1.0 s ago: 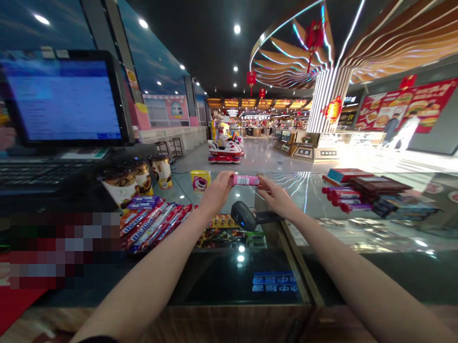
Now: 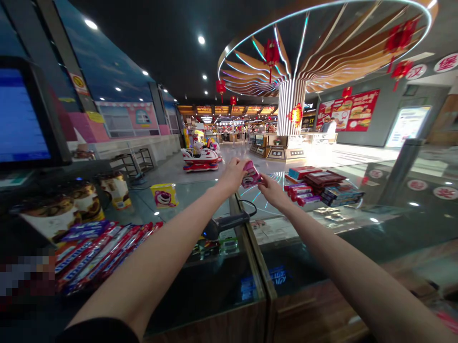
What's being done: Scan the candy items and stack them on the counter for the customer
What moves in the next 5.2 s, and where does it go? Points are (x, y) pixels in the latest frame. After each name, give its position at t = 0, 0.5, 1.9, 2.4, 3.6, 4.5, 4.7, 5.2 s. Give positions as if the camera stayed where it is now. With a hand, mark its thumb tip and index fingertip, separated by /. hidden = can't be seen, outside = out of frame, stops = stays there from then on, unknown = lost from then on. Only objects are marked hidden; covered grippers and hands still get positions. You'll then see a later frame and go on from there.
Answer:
pink candy box: (250, 174) (266, 182) (268, 185) (268, 183) (263, 185) (274, 179) stops
left hand: (245, 172)/(250, 161) (263, 176)/(266, 172) (265, 187)/(262, 179) (266, 184)/(267, 172) (257, 186)/(257, 180) unknown
right hand: (259, 186)/(254, 176) (274, 187)/(264, 180) (275, 192)/(272, 174) (274, 192)/(270, 180) (275, 190)/(269, 180) (283, 180)/(272, 169) (285, 177)/(272, 169) (287, 176)/(278, 173)

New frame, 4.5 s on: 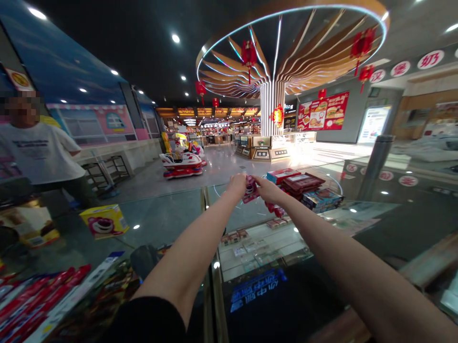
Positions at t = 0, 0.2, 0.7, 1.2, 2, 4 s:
pink candy box: (250, 190) (252, 189) (254, 189) (262, 185) stops
right hand: (259, 190)/(247, 177) (263, 186)/(248, 177) (265, 184)/(256, 181) (270, 183)/(265, 180) (276, 182)/(270, 178) (279, 182)/(270, 177)

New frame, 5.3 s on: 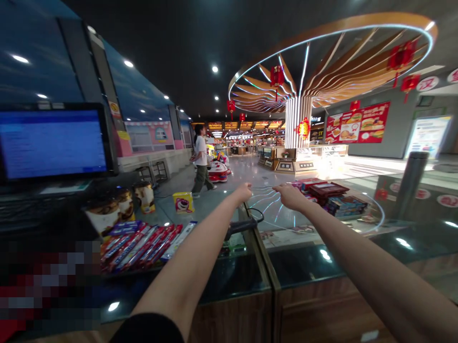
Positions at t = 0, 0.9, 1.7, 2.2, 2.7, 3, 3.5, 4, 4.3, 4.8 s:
yellow candy box: (183, 202) (185, 204) (188, 207) (196, 208) (207, 208) (212, 207) (208, 206) stops
black handheld barcode scanner: (238, 227) (238, 227) (238, 227) (238, 227) (238, 227) (238, 227) (225, 228) (226, 213) stops
left hand: (253, 195)/(254, 186) (186, 207)/(191, 198) (185, 210)/(186, 200) (199, 209)/(191, 204) (203, 204)/(194, 201) (207, 204)/(203, 201) (207, 207)/(200, 204) stops
right hand: (283, 195)/(272, 189) (238, 208)/(228, 206) (239, 212)/(229, 209) (239, 211)/(229, 208) (240, 212)/(229, 209) (237, 224)/(228, 217) (240, 237)/(231, 228) (235, 224)/(232, 216) stops

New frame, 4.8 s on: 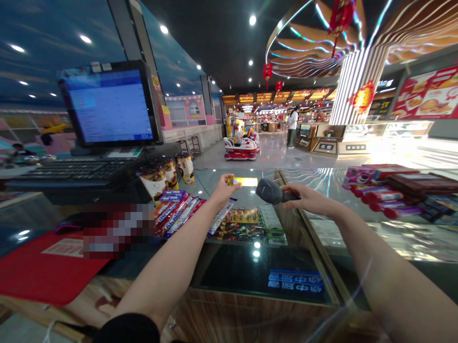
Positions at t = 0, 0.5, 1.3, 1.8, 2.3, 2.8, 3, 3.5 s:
yellow candy box: (242, 181) (240, 178) (240, 175) (249, 166) (286, 157) (330, 172) (337, 179) (333, 182)
black handheld barcode scanner: (274, 192) (270, 204) stops
left hand: (242, 184)/(234, 176) (242, 180)/(232, 175) (240, 172)/(233, 166) (251, 168)/(245, 156) (293, 156)/(286, 146) (343, 170)/(327, 160) (353, 178)/(334, 168) (334, 181)/(328, 165)
right hand: (283, 207)/(277, 196) (281, 217)/(273, 203) (276, 197)/(269, 188) (278, 187)/(269, 169) (299, 179)/(293, 157) (335, 185)/(329, 171) (338, 191)/(332, 180) (339, 191)/(334, 178)

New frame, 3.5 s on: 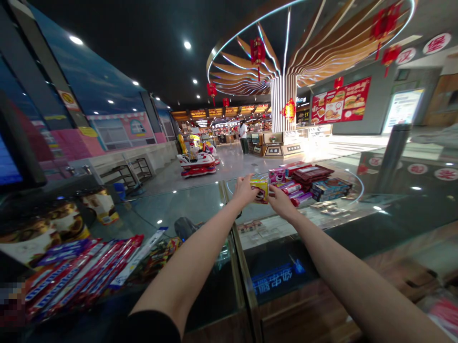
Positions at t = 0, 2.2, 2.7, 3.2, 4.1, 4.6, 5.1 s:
yellow candy box: (259, 191) (267, 168) (269, 169) (268, 170) (265, 180) stops
right hand: (265, 197)/(260, 187) (266, 164)/(270, 168) (270, 163)/(273, 166) (274, 164)/(273, 167) (254, 186)/(259, 193) unknown

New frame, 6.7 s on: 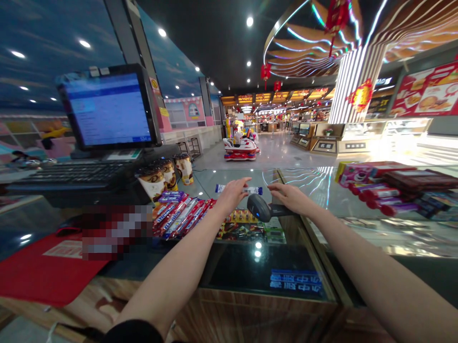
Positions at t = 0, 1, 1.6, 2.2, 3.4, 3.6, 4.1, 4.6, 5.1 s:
black handheld barcode scanner: (266, 209) (266, 209) (266, 209) (266, 204) (267, 198) (267, 205) stops
white and blue candy stick: (239, 190) (256, 185) (245, 182) (240, 180) (239, 179) (239, 179) (240, 178) (254, 175) (287, 169)
left hand: (247, 195)/(252, 180) (243, 182)/(241, 180) (236, 183)/(235, 179) (231, 181)/(229, 179) (231, 181)/(228, 178) (231, 181)/(228, 178) (232, 179)/(230, 177) (244, 174)/(242, 171) (277, 163)/(276, 161)
right hand: (271, 192)/(266, 189) (277, 189)/(272, 187) (280, 196)/(275, 185) (277, 215)/(269, 199) (277, 211)/(270, 195) (277, 216)/(269, 198) (276, 201)/(269, 191) (280, 181)/(277, 168) (310, 181)/(307, 174)

